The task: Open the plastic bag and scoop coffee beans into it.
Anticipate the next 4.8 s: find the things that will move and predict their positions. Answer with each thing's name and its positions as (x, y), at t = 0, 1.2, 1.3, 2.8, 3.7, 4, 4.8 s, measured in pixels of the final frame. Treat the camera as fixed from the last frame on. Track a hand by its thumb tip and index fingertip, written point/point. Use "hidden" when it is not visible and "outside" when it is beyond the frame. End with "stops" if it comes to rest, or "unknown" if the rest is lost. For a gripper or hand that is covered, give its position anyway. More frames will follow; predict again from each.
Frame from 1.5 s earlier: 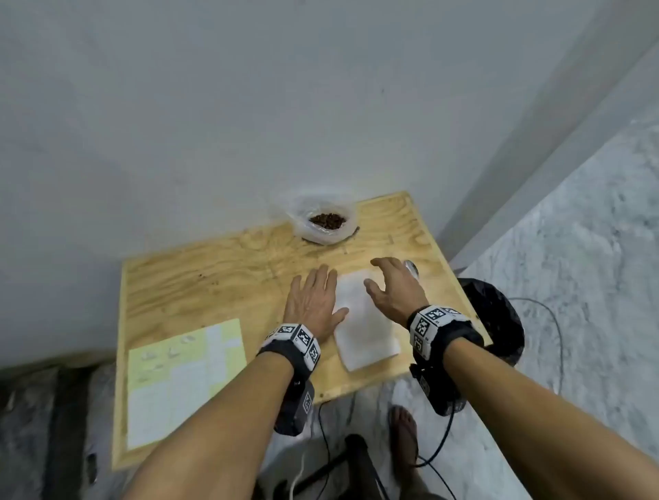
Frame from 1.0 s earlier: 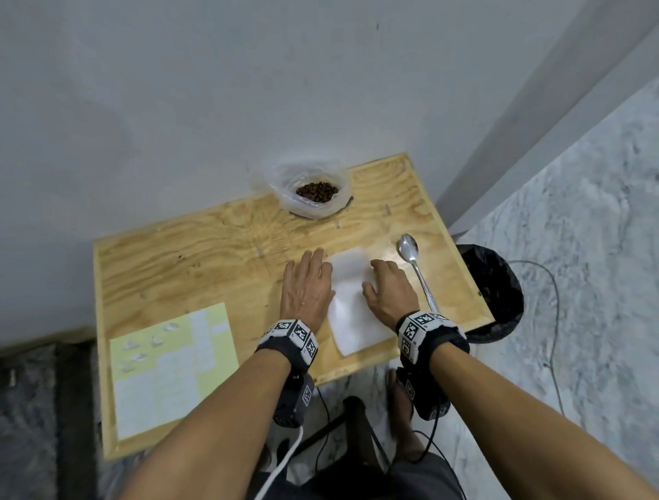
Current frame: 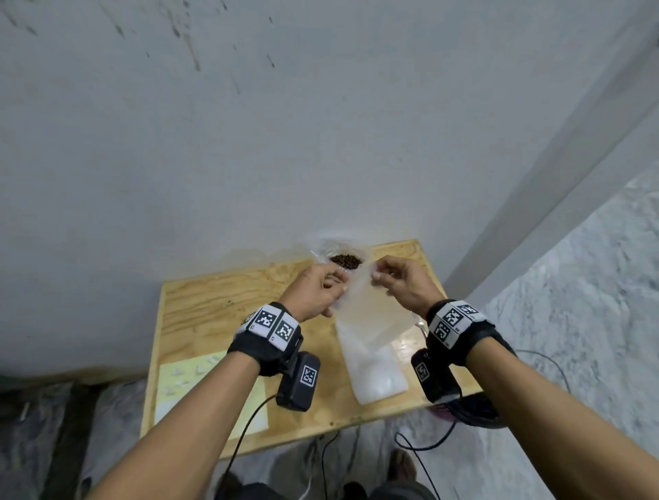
metal spoon: (423, 310) (423, 310) (423, 310) (425, 327) (366, 237) (361, 243) (364, 256)
clear zip plastic bag: (369, 304) (353, 263) (356, 265) (373, 318) (325, 273) stops
left hand: (343, 285)/(348, 281) (348, 255)/(344, 257) (360, 267)/(351, 258) (382, 343)/(362, 290) (337, 297)/(312, 256) (336, 293)/(310, 255) (335, 292)/(310, 257)
right hand: (374, 276)/(374, 277) (363, 255)/(351, 254) (359, 258)/(353, 261) (436, 341)/(436, 339) (378, 251)/(376, 248) (369, 238)/(364, 244) (377, 258)/(374, 258)

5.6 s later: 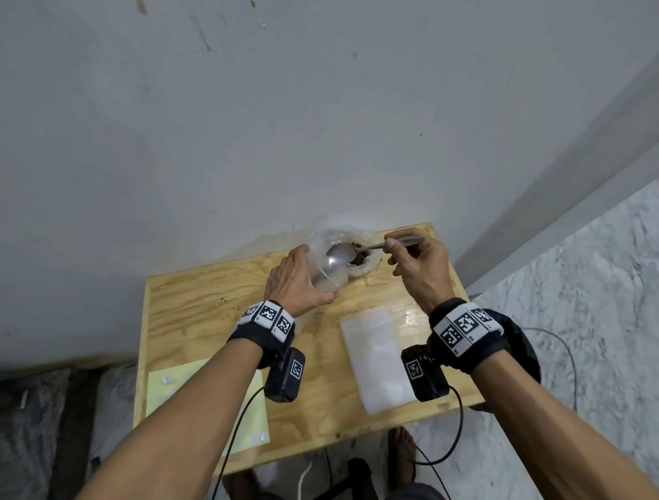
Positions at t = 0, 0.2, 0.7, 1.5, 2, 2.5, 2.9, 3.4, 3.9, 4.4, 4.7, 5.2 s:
metal spoon: (371, 247) (382, 243) (368, 256) (367, 243) (371, 253) (373, 254) (385, 243) (381, 244) (360, 262) (364, 274) stops
clear zip plastic bag: (324, 271) (319, 273) (318, 277) (323, 268) (317, 271) (313, 272) (322, 269) (323, 271) (312, 275) (313, 265) (317, 248) (314, 276)
left hand: (337, 294)/(309, 256) (333, 297)/(303, 253) (332, 302)/(303, 257) (337, 292)/(307, 253) (331, 295)/(300, 252) (327, 297)/(295, 252) (336, 296)/(305, 253) (338, 297)/(306, 253) (329, 304)/(293, 256) (337, 290)/(287, 241) (344, 269)/(283, 213) (286, 234)/(287, 236)
right hand: (390, 240)/(387, 240) (403, 236)/(399, 238) (383, 249)/(375, 252) (394, 234)/(385, 236) (387, 243)/(380, 247) (397, 254)/(387, 252) (412, 238)/(401, 238) (409, 237)/(400, 238) (379, 262)/(372, 262) (352, 252)/(354, 251) (341, 242)/(340, 243) (343, 219)/(342, 224)

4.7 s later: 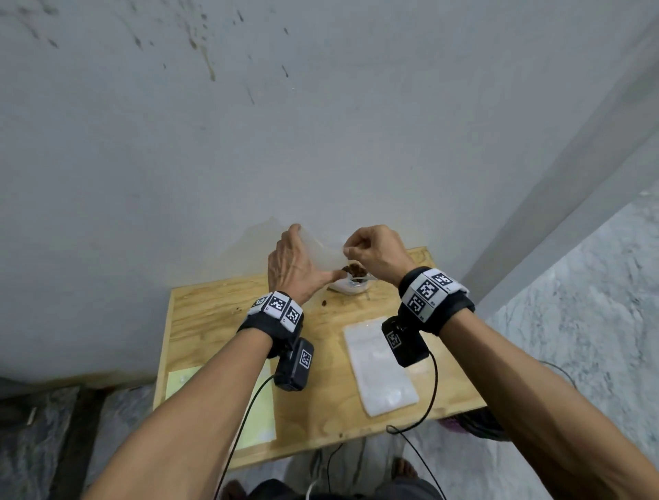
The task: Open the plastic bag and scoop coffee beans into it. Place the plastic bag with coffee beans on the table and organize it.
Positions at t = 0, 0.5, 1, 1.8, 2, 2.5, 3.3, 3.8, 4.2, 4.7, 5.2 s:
clear zip plastic bag: (325, 255) (323, 277) (327, 278) (323, 280) (322, 280) (325, 284) (317, 364) (318, 368) (319, 368) (317, 377) (317, 377)
clear zip plastic bag: hidden hidden hidden hidden hidden hidden (366, 344) (366, 344) (371, 359) (330, 282) (310, 273)
left hand: (347, 273)/(298, 226) (301, 242)/(301, 244) (306, 244)/(305, 244) (321, 249)/(319, 247) (319, 253)/(319, 253) (310, 265)/(311, 268) (321, 403)/(316, 362) (319, 400)/(317, 364) (325, 390)/(316, 371) (321, 264)/(321, 269) (326, 238)/(321, 252)
right hand: (346, 249)/(345, 250) (348, 230)/(346, 234) (349, 238)/(349, 241) (332, 248)/(336, 253) (330, 254)/(333, 255) (329, 260)/(335, 262) (334, 346)/(333, 346) (364, 356)/(397, 342) (398, 345)/(395, 345) (356, 278)/(357, 282) (319, 258)/(326, 255)

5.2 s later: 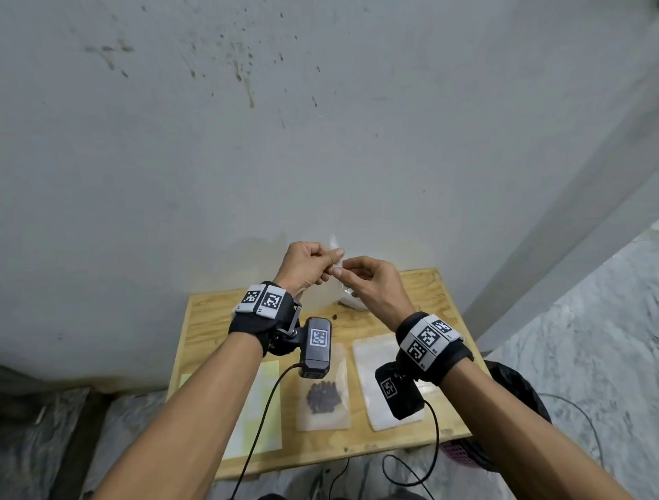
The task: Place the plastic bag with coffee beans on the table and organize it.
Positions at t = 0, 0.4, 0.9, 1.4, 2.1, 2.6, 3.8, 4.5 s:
metal spoon: hidden hidden hidden hidden (370, 288) (383, 269) (387, 275) (380, 285)
clear zip plastic bag: (329, 276) (340, 280) (346, 289) (350, 283) (342, 280) stops
left hand: (342, 250)/(337, 264) (346, 255)/(336, 268) (354, 268)/(346, 281) (354, 318)/(338, 269) (347, 315)/(331, 280) stops
right hand: (335, 267)/(341, 266) (356, 272)/(354, 266) (347, 283)/(346, 281) (339, 290)/(350, 298) (383, 280)/(386, 283) (392, 266)/(388, 264) (404, 266)/(399, 269) (395, 276)/(388, 279)

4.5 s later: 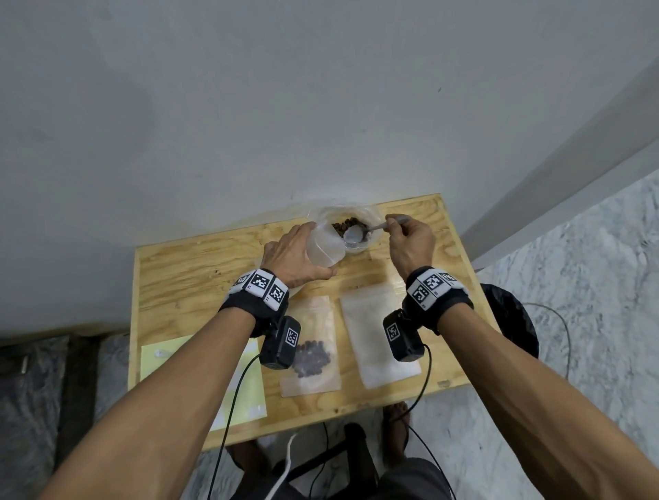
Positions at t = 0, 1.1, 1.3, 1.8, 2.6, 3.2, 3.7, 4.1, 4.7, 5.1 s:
metal spoon: (373, 229) (383, 214) (387, 216) (363, 234) (380, 215) (372, 231) (373, 242) stops
clear zip plastic bag: (323, 247) (321, 240) (321, 242) (326, 246) (322, 240) (313, 244) (306, 223) (317, 172) (298, 174) (310, 186)
left hand: (335, 270)/(312, 223) (336, 264)/(310, 215) (334, 265)/(308, 217) (336, 270)/(315, 223) (337, 261)/(311, 213) (330, 266)/(300, 219) (334, 241)/(281, 187) (353, 189)/(278, 120) (276, 106)/(276, 114) (303, 121)/(299, 113)
right hand: (392, 217)/(383, 221) (415, 202)/(406, 202) (417, 206)/(408, 207) (374, 226)/(366, 233) (413, 201)/(407, 205) (395, 224)/(387, 228) (382, 200)/(381, 194) (333, 160)/(329, 164) (353, 107)/(352, 93) (341, 111)/(341, 116)

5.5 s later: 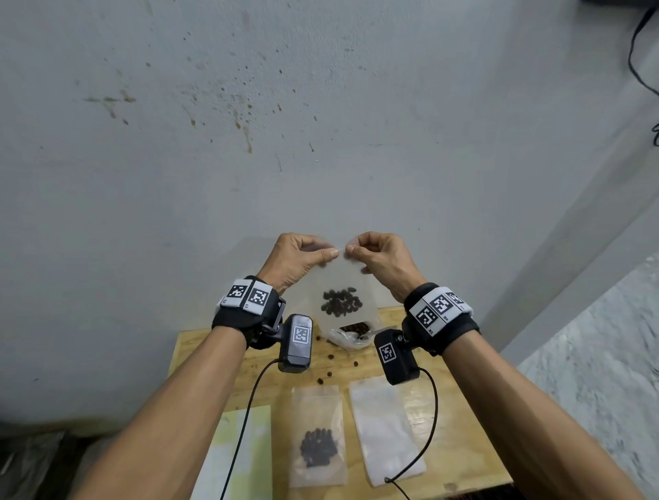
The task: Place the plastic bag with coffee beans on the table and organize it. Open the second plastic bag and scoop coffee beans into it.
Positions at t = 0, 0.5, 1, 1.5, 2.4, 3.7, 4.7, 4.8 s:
clear zip plastic bag: (342, 289) (340, 295) (343, 298) (329, 318) (319, 432) (321, 434) (319, 454) (319, 454)
clear zip plastic bag: hidden hidden hidden hidden (373, 404) (390, 414) (331, 318) (334, 309)
left hand: (338, 253)/(336, 249) (337, 257)/(335, 258) (330, 259)/(328, 259) (306, 287)/(303, 290) (321, 479)/(319, 426) (318, 479)/(318, 429) (331, 302)/(328, 315) (338, 297)/(333, 312)
right hand: (347, 246)/(348, 249) (345, 254)/(346, 259) (345, 257)/(347, 258) (339, 305)/(339, 306) (363, 411)/(392, 397) (411, 407)/(414, 394) (344, 328)/(346, 315) (336, 322)/(342, 314)

